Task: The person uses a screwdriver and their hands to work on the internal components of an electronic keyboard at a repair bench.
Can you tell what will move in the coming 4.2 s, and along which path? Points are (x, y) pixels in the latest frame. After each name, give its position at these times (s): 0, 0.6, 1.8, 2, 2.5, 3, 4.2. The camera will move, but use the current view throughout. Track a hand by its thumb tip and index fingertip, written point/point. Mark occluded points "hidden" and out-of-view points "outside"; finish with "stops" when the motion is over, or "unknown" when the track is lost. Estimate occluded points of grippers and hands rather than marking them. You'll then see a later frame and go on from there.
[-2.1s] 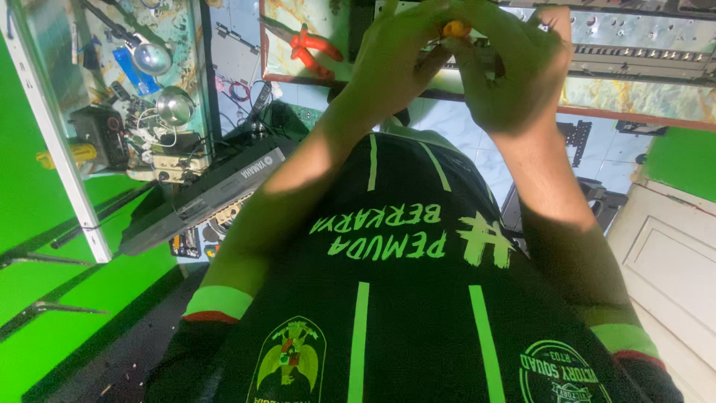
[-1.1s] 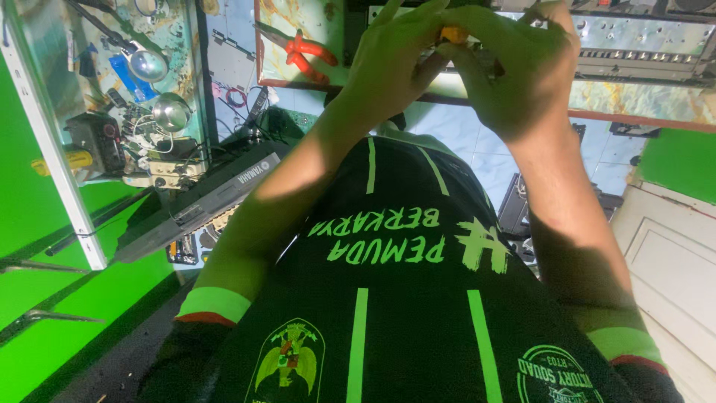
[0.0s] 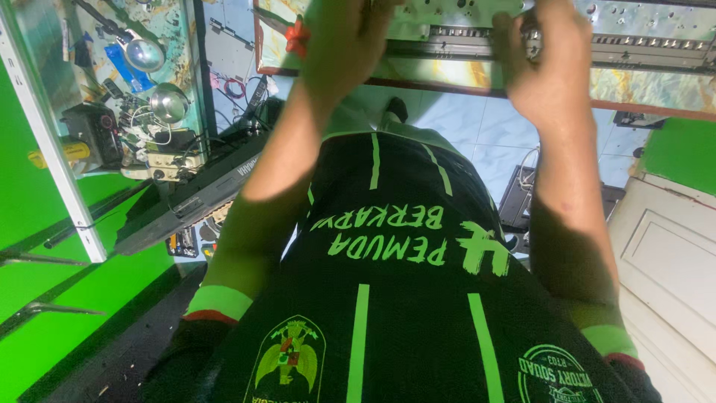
long screwdriver with orange and black handle: (399, 25) (363, 27) (342, 55) (342, 54) (347, 56) (348, 57) (476, 75)
left hand: outside/(380, 0) (379, 37)/(368, 19) (386, 49)/(386, 32) (387, 51)/(385, 33) (390, 58)/(386, 33) (386, 54)/(380, 41) (388, 99)/(393, 70)
right hand: (503, 33)/(502, 14) (441, 68)/(440, 46) (425, 65)/(434, 42) (426, 64)/(426, 45) (412, 62)/(417, 49) (417, 66)/(415, 46) (468, 72)/(463, 68)

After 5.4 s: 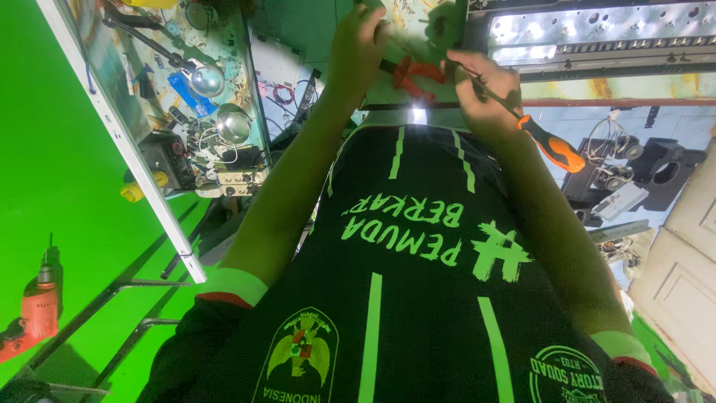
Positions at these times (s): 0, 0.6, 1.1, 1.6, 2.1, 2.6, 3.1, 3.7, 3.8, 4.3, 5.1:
long screwdriver with orange and black handle: (510, 111) (511, 121) (533, 48) (506, 40) (488, 34) (472, 39) (430, 25) (406, 56) (408, 59) (431, 60) (434, 63)
left hand: (384, 24)/(380, 11) (389, 22)/(389, 20) (450, 49)/(450, 49) (465, 57)/(462, 57) (458, 65)/(456, 65) (449, 69)/(451, 75) (441, 50)/(447, 44) (435, 39)/(434, 41) (438, 38)/(437, 40) (454, 17)/(446, 26) (461, 22)/(450, 39)
right hand: (463, 76)/(453, 56) (464, 80)/(448, 76) (491, 57)/(480, 50) (472, 64)/(473, 63) (468, 66)/(468, 65) (460, 70)/(453, 68) (460, 72)/(445, 65) (456, 58)/(459, 46) (457, 53)/(457, 41) (476, 24)/(475, 17) (482, 25)/(483, 19)

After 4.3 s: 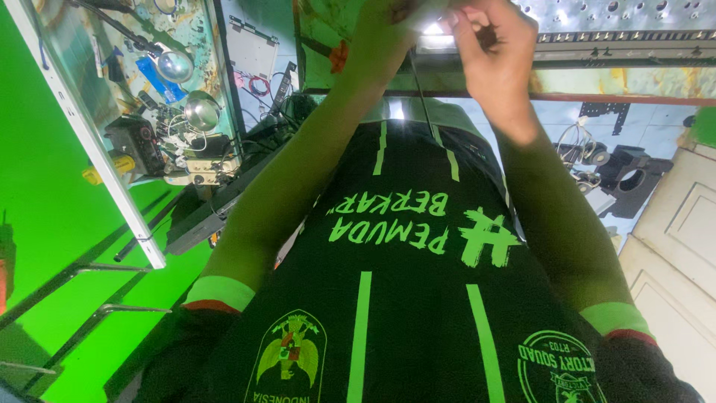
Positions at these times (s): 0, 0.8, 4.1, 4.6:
left hand: (434, 9)/(426, 19) (441, 15)/(430, 32) (424, 25)/(411, 32) (418, 28)/(405, 35)
right hand: (454, 17)/(453, 9) (460, 18)/(461, 12) (458, 42)/(461, 36) (464, 39)/(470, 38)

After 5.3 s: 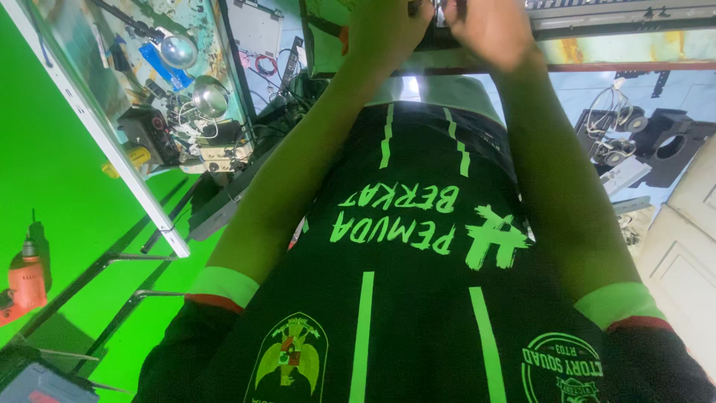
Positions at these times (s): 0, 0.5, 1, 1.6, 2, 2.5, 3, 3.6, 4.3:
long screwdriver with orange and black handle: hidden hidden hidden (416, 29) (449, 56) (522, 56) (518, 69) (513, 77) (594, 91)
left hand: (429, 4)/(416, 7) (429, 2)/(419, 6) (427, 6)/(424, 1) (420, 50)/(420, 60) (449, 76)/(444, 94) (386, 3)/outside outside outside outside
right hand: (452, 3)/(457, 1) (457, 8)/(464, 1) (461, 13)/(464, 1) (395, 104)/(395, 80) (431, 47)/(442, 43) (469, 24)/(454, 12) (469, 34)/(459, 25) (459, 42)/(455, 34) (516, 32)/(518, 20)

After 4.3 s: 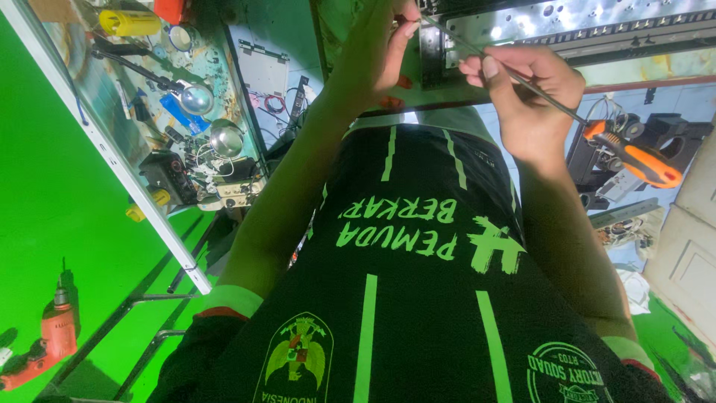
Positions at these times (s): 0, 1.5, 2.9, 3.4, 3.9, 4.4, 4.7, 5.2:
long screwdriver with orange and black handle: (565, 111) (597, 99) (615, 85) (614, 85) (610, 89) (549, 90) (535, 89) (545, 86)
left hand: (417, 23)/(416, 17) (404, 42)/(410, 29) (436, 38)/(446, 15) (425, 30)/outside (402, 48)/(400, 31) (427, 74)/(424, 66) (424, 72)/(421, 66) (418, 73)/(410, 74)
right hand: (490, 64)/(491, 54) (483, 58)/(471, 43) (481, 41)/(480, 33) (482, 44)/(481, 36) (505, 44)/(505, 37) (467, 78)/(467, 76) (458, 75)/(459, 73) (459, 73)/(461, 71)

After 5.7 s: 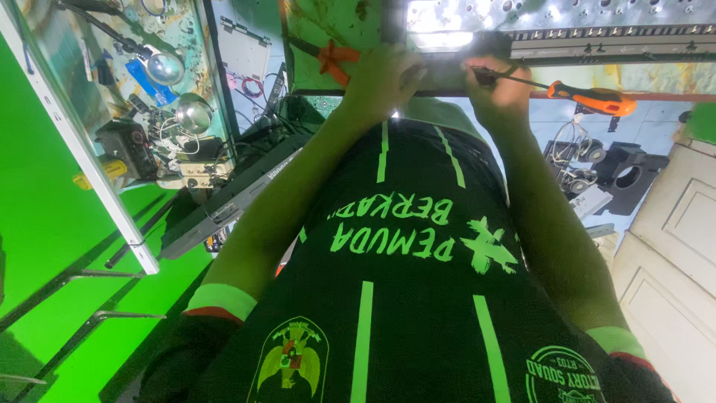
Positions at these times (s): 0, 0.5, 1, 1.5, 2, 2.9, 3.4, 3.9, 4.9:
long screwdriver with orange and black handle: (537, 85) (542, 86) (556, 84) (578, 89) (587, 92) (583, 103) (577, 113) (587, 105) (597, 111)
left hand: (422, 75)/(419, 66) (420, 73)/(416, 67) (420, 71)/(416, 63) (435, 74)/(435, 41) (433, 66)/(436, 49) (431, 65)/(436, 47) (424, 60)/(432, 40) (426, 61)/(432, 42) (438, 52)/(439, 37)
right hand: (463, 67)/(466, 69) (461, 73)/(464, 72) (462, 70)/(460, 66) (458, 67)/(460, 58) (461, 64)/(461, 57) (461, 58)/(452, 54) (448, 65)/(445, 56) (447, 62)/(445, 56) (461, 56)/(459, 50)

